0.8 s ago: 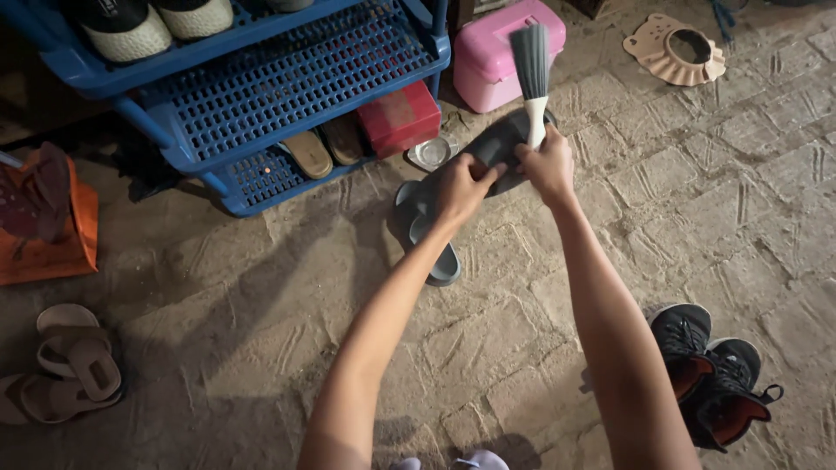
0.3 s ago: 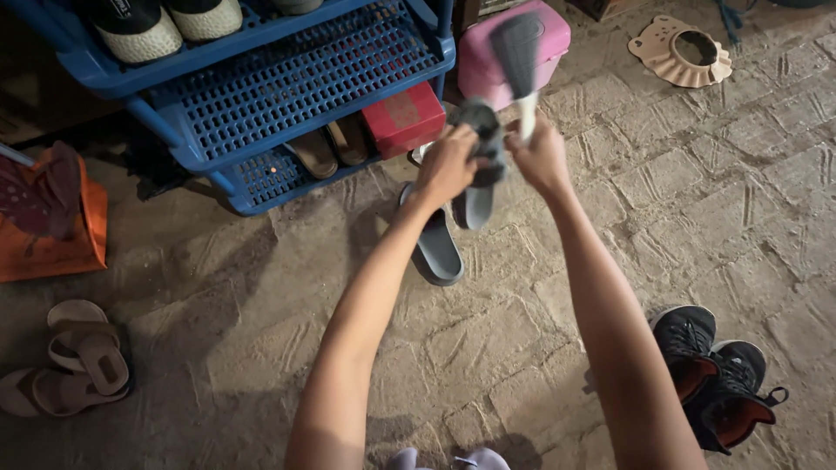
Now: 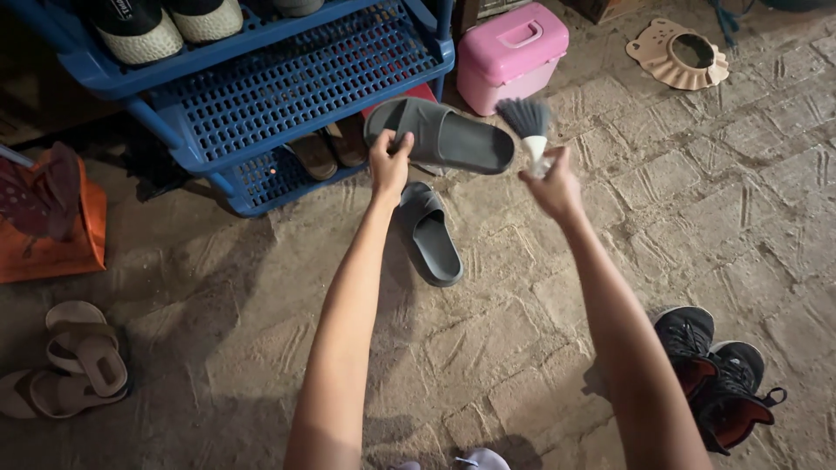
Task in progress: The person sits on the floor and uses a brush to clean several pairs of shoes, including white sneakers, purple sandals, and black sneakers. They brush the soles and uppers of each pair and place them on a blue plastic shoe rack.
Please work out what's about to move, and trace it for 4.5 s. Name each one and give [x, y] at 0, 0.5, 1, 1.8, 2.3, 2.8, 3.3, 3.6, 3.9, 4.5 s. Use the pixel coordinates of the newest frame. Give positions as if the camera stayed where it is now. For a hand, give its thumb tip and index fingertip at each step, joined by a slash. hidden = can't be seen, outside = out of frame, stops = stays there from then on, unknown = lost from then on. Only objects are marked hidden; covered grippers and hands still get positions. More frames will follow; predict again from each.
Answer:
white-handled brush with grey bristles: [533, 141] [456, 161] [467, 154] [551, 120] [540, 156] [530, 135] [562, 130] [506, 151] [519, 165] [483, 161]
grey slide sandal: [440, 137] [437, 148] [438, 126] [435, 144] [428, 148] [422, 126] [433, 154] [469, 185] [472, 192] [460, 211]
left hand: [413, 135]/[406, 146] [421, 143]/[417, 143] [406, 140]/[406, 135] [420, 151]/[409, 149] [419, 157]/[412, 160] [378, 152]/[381, 155] [384, 155]/[395, 160] [457, 164]/[458, 176] [448, 171]/[450, 172] [444, 222]/[435, 212]
right hand: [521, 173]/[549, 152] [472, 188]/[469, 156] [479, 186]/[482, 156] [550, 152]/[576, 128] [544, 189]/[555, 176] [534, 169]/[553, 150] [550, 156]/[575, 144] [489, 189]/[499, 184] [486, 191]/[501, 185] [464, 195]/[475, 197]

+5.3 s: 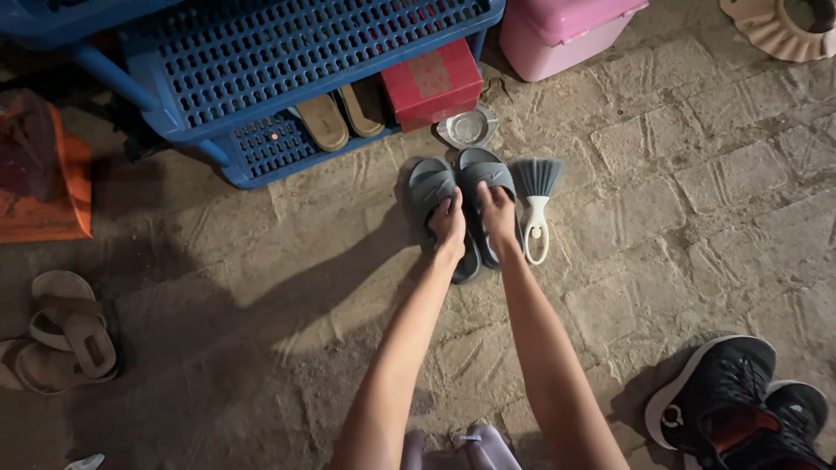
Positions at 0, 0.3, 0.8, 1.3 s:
grey slide sandal: [489, 198] [506, 189] [511, 175] [535, 198]
grey slide sandal: [441, 215] [444, 194] [460, 177] [442, 176]
left hand: [459, 186]/[458, 199] [419, 174]/[425, 187] [420, 154]/[424, 151] [403, 164]/[417, 150]
right hand: [476, 186]/[477, 188] [535, 173]/[532, 179] [545, 167]/[535, 163] [571, 175]/[559, 178]

